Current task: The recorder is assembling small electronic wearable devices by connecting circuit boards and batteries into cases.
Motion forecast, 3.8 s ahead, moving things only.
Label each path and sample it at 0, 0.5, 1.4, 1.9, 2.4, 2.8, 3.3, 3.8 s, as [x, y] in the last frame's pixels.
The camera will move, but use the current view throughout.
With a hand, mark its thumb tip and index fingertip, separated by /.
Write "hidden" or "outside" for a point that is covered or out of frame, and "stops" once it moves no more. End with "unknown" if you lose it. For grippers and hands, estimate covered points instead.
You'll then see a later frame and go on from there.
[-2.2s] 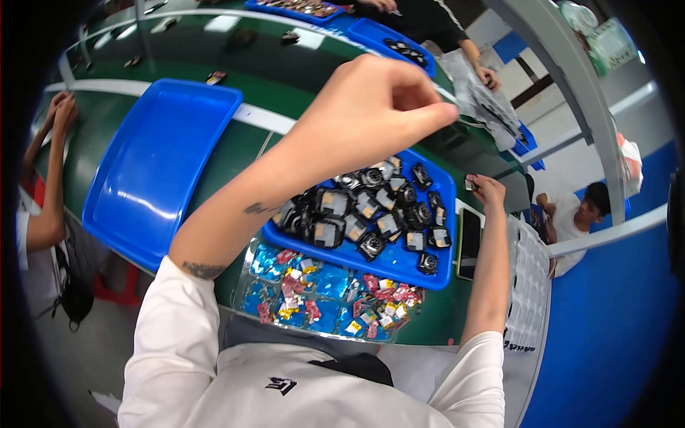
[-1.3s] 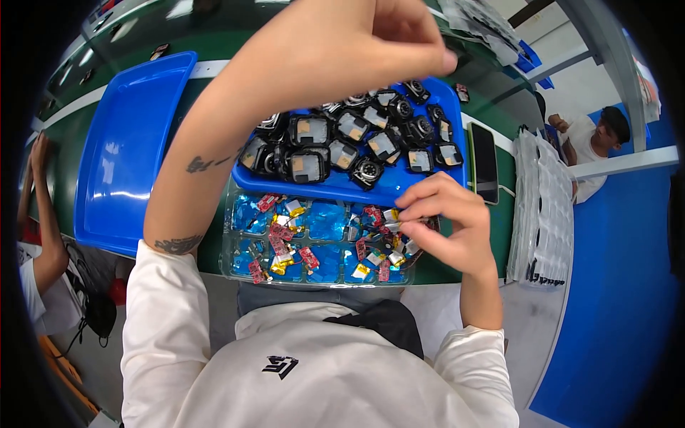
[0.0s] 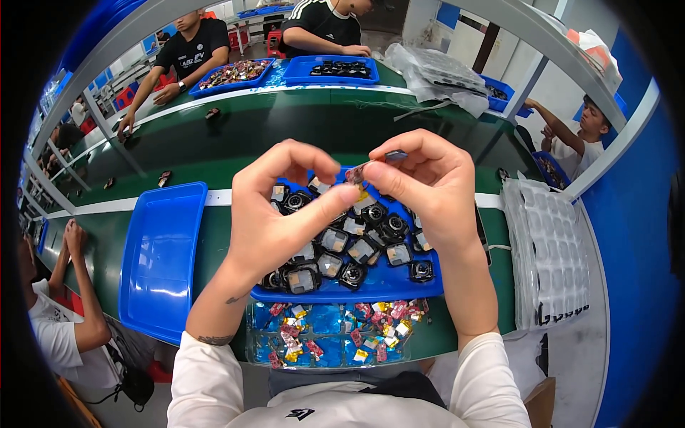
red circuit board with battery: [356, 174] [327, 187] [313, 171] [315, 173] [312, 178] [317, 184] [320, 181] [349, 168]
black watch case: hidden hidden [385, 189] [379, 191] [365, 169] [356, 181] [353, 183] [371, 165]
left hand: [350, 182]/[338, 176] [351, 191]/[349, 177] [348, 168]/[346, 172] [346, 172]/[345, 170] [336, 174]/[336, 170] [341, 180]/[338, 175] [342, 177]/[340, 174] [345, 172]/[343, 172]
right hand: [373, 168]/[376, 152] [366, 179]/[356, 164] [371, 163]/[374, 154] [376, 219]/[384, 197] [361, 172]/[351, 161] [350, 186]/[338, 167] [354, 178]/[335, 161] [371, 159]/[357, 146]

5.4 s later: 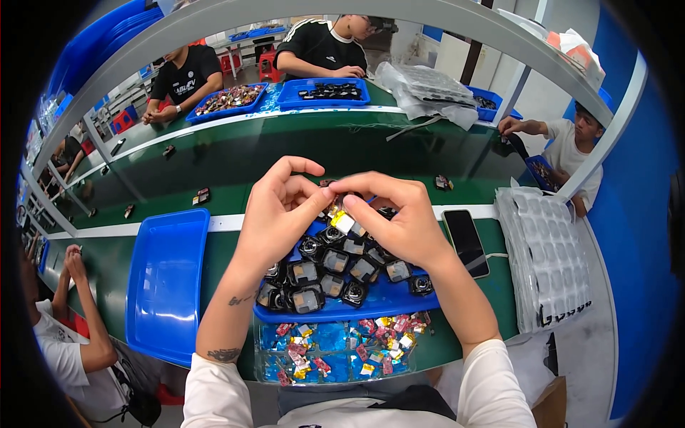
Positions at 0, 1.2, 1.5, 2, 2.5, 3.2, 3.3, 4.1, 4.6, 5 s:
red circuit board with battery: [333, 199] hidden hidden [393, 193] stops
black watch case: [349, 201] hidden hidden [393, 195] stops
red circuit board with battery: hidden hidden [266, 339] [290, 347] [302, 298] [362, 247] [365, 249] [354, 224] [353, 232] [378, 248]
right hand: [355, 197]/[343, 182] [363, 124]/[363, 108] [345, 187]/[347, 185] [319, 347]/[308, 334] [326, 296]/[318, 286] [377, 235]/[371, 226] [376, 236]/[372, 228] [370, 236]/[380, 224] [401, 211]/[399, 207] [423, 214]/[426, 213]

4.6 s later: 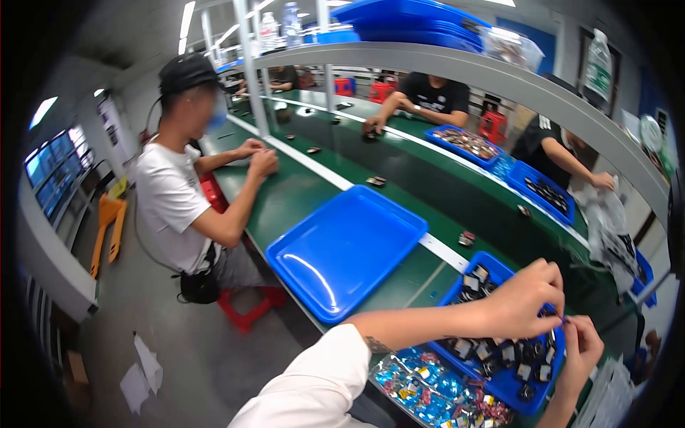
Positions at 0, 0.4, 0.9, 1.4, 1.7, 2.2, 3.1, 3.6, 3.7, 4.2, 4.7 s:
red circuit board with battery: [563, 320] [567, 339] [550, 318] [551, 311] [546, 300] [540, 313] [540, 316] [564, 316] [564, 315] [561, 314] [578, 302]
black watch case: hidden hidden hidden hidden [560, 316] [548, 326] [548, 325] [564, 316] [564, 315] [561, 315] [580, 304]
left hand: [556, 317]/[555, 310] [561, 333]/[555, 334] [553, 339]/[555, 335] [555, 325]/[552, 322] [552, 311]/[548, 307] [541, 316]/[536, 312] [545, 318]/[542, 310] [553, 319]/[550, 318] [553, 318]/[551, 316] [551, 312]/[542, 306] [542, 230]/[534, 233]
right hand: [566, 326]/[566, 322] [576, 336]/[575, 337] [558, 327]/[558, 323] [504, 341]/[504, 325] [548, 314]/[560, 298] [539, 327]/[543, 302] [549, 323]/[550, 300] [563, 317]/[569, 299] [560, 319]/[566, 300] [560, 318]/[564, 301] [580, 297]/[580, 292]

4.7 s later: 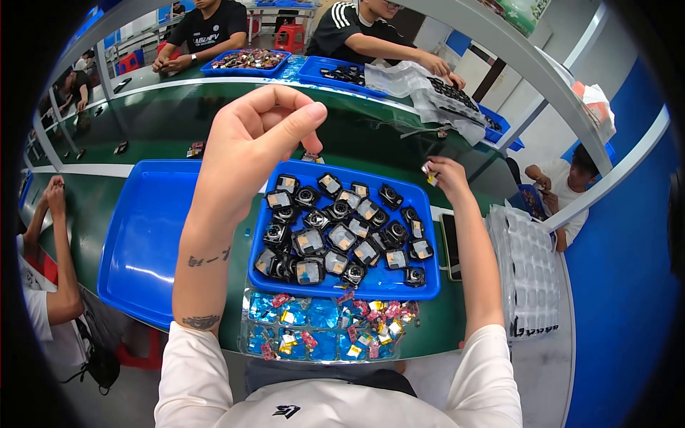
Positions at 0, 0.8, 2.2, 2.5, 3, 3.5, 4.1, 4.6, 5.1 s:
red circuit board with battery: [428, 169] [419, 180] stops
black watch case: [431, 170] [418, 182] stops
red circuit board with battery: [280, 300] [280, 300] [280, 300] [287, 304] [380, 214] [397, 213] [384, 200] [360, 198] [368, 202]
left hand: [322, 107]/[316, 115] [328, 121]/[323, 129] [370, 142]/[370, 145] [383, 152]/[383, 152] [385, 225]/[374, 203] [381, 221]/[385, 208] [373, 199]/[373, 188] [390, 204]/[385, 200] [396, 212]/[392, 212]
right hand: [430, 163]/[428, 158] [453, 263]/[484, 236] [325, 303]/[317, 296] [304, 301]/[301, 297] [388, 228]/[383, 216] [411, 204]/[407, 184] [398, 209]/[397, 200] [409, 207]/[407, 197] [399, 212]/[412, 206]

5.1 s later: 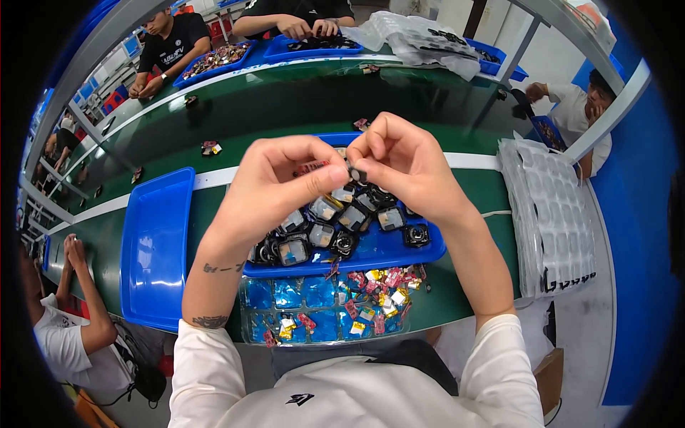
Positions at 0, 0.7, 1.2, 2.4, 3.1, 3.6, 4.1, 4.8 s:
red circuit board with battery: [312, 167] [299, 155] [300, 155] [298, 161] [336, 149] [347, 147] [325, 144] [315, 151]
black watch case: hidden [363, 162] [337, 152] [340, 155] [363, 144] [364, 145] [333, 142] [315, 146]
left hand: [341, 171]/[341, 171] [332, 160]/[332, 161] [331, 152]/[331, 145] [331, 154]/[334, 150] [336, 162]/[333, 156] [341, 162]/[344, 160] [353, 161]/[341, 157] [357, 153]/[350, 156]
right hand: [355, 169]/[371, 158] [379, 183]/[360, 157] [349, 180]/[331, 126] [347, 164]/[333, 135] [368, 139]/[358, 124] [367, 148]/[359, 129] [370, 156]/[367, 138] [383, 156]/[376, 135]

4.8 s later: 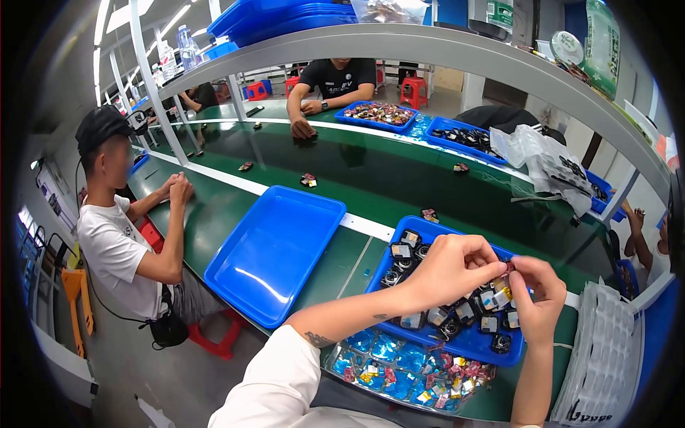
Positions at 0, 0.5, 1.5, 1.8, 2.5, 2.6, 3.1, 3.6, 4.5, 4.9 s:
red circuit board with battery: [506, 269] [533, 237] [541, 278] stops
black watch case: [512, 267] [534, 240] [539, 279] stops
red circuit board with battery: hidden hidden hidden hidden hidden hidden [435, 339] [449, 333] [441, 325] [434, 336]
left hand: [500, 267]/[492, 266] [482, 233]/[477, 209] unknown
right hand: [513, 275]/[516, 259] [543, 245]/[535, 234] unknown

